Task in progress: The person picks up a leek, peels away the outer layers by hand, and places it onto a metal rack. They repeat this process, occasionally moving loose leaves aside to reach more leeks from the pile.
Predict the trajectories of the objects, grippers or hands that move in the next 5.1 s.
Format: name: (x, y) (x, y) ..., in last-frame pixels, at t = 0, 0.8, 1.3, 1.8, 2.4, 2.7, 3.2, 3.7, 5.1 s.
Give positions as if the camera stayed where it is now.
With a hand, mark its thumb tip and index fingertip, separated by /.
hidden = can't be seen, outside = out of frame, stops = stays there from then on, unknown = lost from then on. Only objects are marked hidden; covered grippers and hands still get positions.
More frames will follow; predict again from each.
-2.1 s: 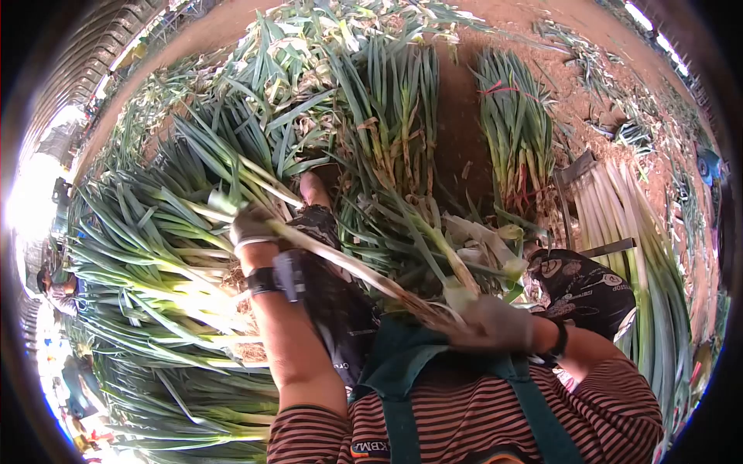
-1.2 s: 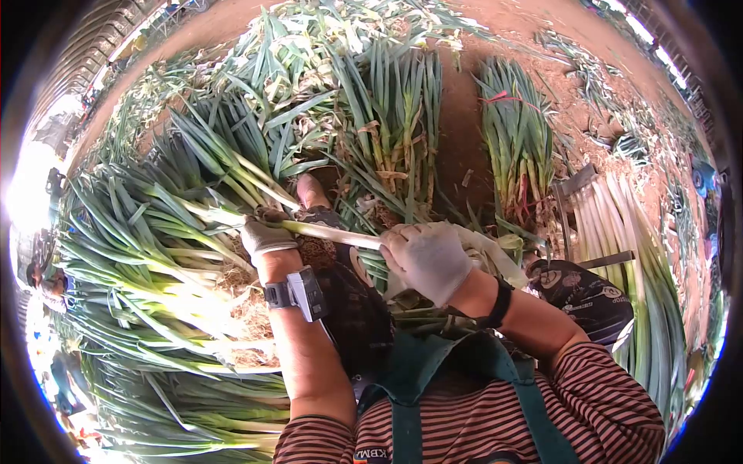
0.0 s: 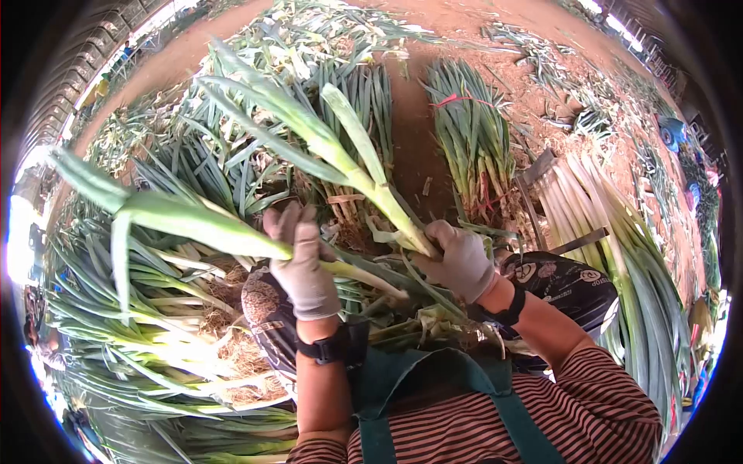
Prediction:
leek with long white stalk: (269, 248) (304, 272) (287, 281) (275, 280) (176, 312) (169, 319) hidden hidden hidden
leek with slender green leaves: (354, 174) (287, 246) (289, 262) (281, 259) (236, 294) (178, 320) hidden hidden hidden
left hand: (302, 218)/(300, 206) (266, 236)/(269, 224) (237, 248)/(252, 252) (214, 255)/(226, 254) (178, 294)/(203, 279) (83, 345)/(89, 325) (107, 371)/(113, 368) (157, 357)/(157, 358) (352, 196)/(367, 191)
right hand: (416, 258)/(431, 236) (437, 246)/(430, 246) (483, 303)/(496, 295) (544, 309)/(551, 289) (468, 321)/(476, 326) (501, 288)/(498, 286) (438, 262)/(442, 250) (353, 222)/(362, 218) (427, 297)/(426, 282)

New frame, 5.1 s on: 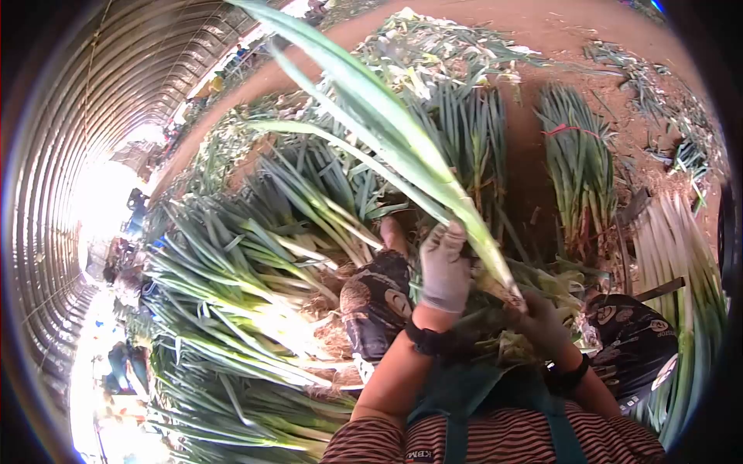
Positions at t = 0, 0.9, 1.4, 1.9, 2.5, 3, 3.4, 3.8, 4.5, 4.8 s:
thick leek with long green leaves: (430, 162) (450, 193) (431, 214) (421, 209) (404, 234) (387, 245) (418, 248) (414, 254) (388, 291) (374, 296)
left hand: (457, 220)/(470, 217) (443, 199)/(450, 198) (513, 282)/(512, 282) (441, 219)/(453, 212) (447, 240)/(442, 230) (486, 310)/(480, 302) (469, 279)/(475, 275) (457, 284)/(465, 281) (359, 283)/(369, 262) (349, 296)/(349, 288)
right hand: (506, 315)/(511, 303) (545, 286)/(561, 264) (536, 294)/(548, 275) (526, 305)/(529, 286) (517, 328)/(506, 316) (526, 316)/(524, 298) (531, 312)/(539, 286) (521, 319)/(529, 291) (511, 315)/(513, 294) (500, 287)/(507, 263)

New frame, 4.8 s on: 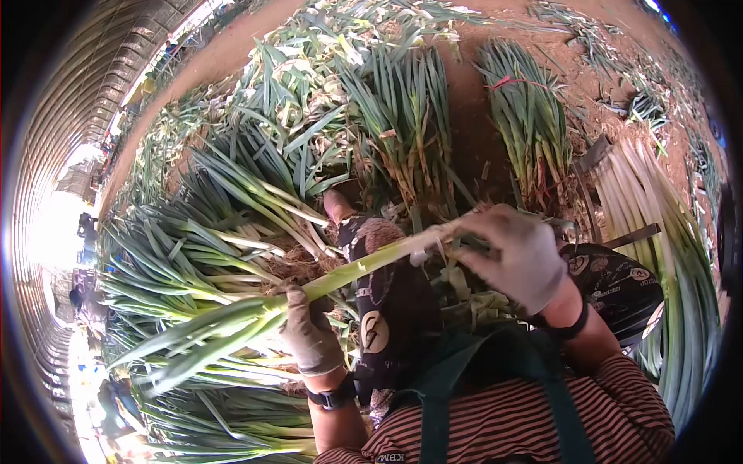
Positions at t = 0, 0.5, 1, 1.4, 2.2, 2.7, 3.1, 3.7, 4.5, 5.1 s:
thick leek with long green leaves: (319, 287) (322, 313) (336, 319) (330, 336) (341, 348) (332, 349) (306, 350) (307, 329) (307, 337) (313, 335)
left hand: (292, 291)/(291, 280) (317, 321)/(300, 309) (343, 343)/(318, 330) (329, 365)/(307, 356) (343, 365)/(313, 352) (310, 372)/(290, 357) (275, 373)/(262, 356) (289, 330)/(288, 323) (297, 338)/(291, 334) (295, 334)/(292, 333)
right hand: (466, 254)/(470, 225) (372, 288)/(372, 279) (389, 258)/(386, 245) (515, 175)/(513, 180) (384, 328)/(381, 317) (475, 202)/(479, 200) (393, 302)/(387, 274) (429, 265)/(428, 270) (368, 321)/(366, 306) (367, 320)/(365, 304)

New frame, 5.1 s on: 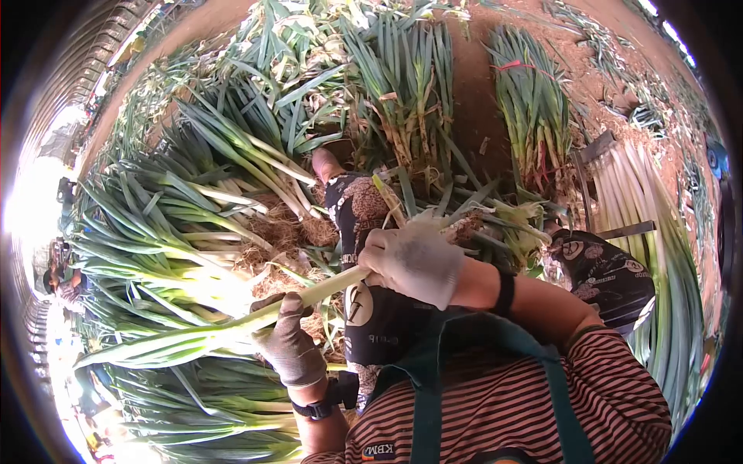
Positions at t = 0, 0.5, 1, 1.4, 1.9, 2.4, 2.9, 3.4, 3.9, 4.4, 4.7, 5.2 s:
thick leek with long green leaves: (308, 297) (301, 300) (308, 281) (336, 259) (365, 255) (363, 235) (278, 300) (270, 320) (272, 329) (267, 328) (260, 328) (261, 319)
left hand: (286, 295)/(281, 294) (279, 299)/(276, 299) (227, 277)/(255, 273) (268, 218)/(283, 231) (288, 207)/(301, 221) (280, 211)/(304, 220) (224, 314)/(222, 299) (246, 345)/(229, 326) (256, 354)/(233, 336) (238, 357)/(219, 340) (234, 352)/(216, 337) (216, 339)/(208, 330)
right hand: (371, 281)/(370, 262) (452, 225)/(459, 221) (373, 291)/(363, 262) (437, 315)/(442, 323) (536, 321)/(542, 321) (718, 255)/(698, 238) (462, 233)/(460, 216) (371, 267)/(376, 255) (375, 254)/(373, 246) (495, 166)/(490, 173) (361, 282)/(358, 262) (491, 171)/(495, 173)

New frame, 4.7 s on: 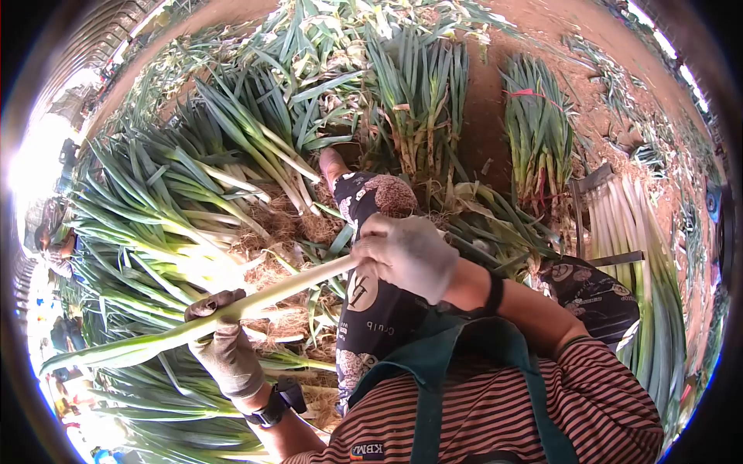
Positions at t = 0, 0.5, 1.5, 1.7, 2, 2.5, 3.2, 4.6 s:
thick leek with long green leaves: (258, 302) (257, 296) (258, 285) (259, 287) (261, 291) (260, 290) (264, 292) (289, 299)
left hand: (228, 322)/(212, 305) (210, 310)/(202, 301) (221, 292)/(206, 282) (216, 292)/(207, 283) (212, 294)/(206, 286) (209, 292)/(206, 287) (209, 293)/(209, 289) (275, 298)/(270, 289)
right hand: (362, 271)/(362, 251) (493, 185)/(497, 188) (386, 263)/(393, 253) (400, 251)/(411, 247) (477, 195)/(484, 188) (384, 261)/(389, 249) (469, 201)/(474, 192) (404, 255)/(403, 247)

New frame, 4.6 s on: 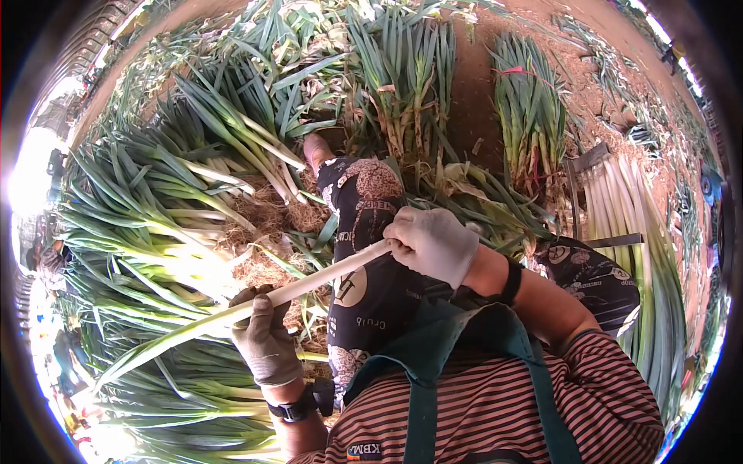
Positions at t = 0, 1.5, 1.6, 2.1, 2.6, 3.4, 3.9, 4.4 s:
leek with dry brown outer skin: hidden hidden hidden hidden hidden (428, 82) (346, 26) outside
left hand: (258, 299)/(253, 289) (103, 223)/(102, 214) (158, 175)/(157, 162) (347, 116)/(350, 117) (371, 115)/(370, 118) (384, 104)/(385, 109) (413, 90)/(415, 86) (472, 164)/(480, 153)
right hand: (393, 244)/(391, 236) (469, 181)/(469, 188) (473, 186)/(479, 187) (521, 175)/(529, 177) (456, 141)/(461, 140) (426, 148)/(436, 147) (476, 206)/(473, 188) (519, 231)/(490, 213)

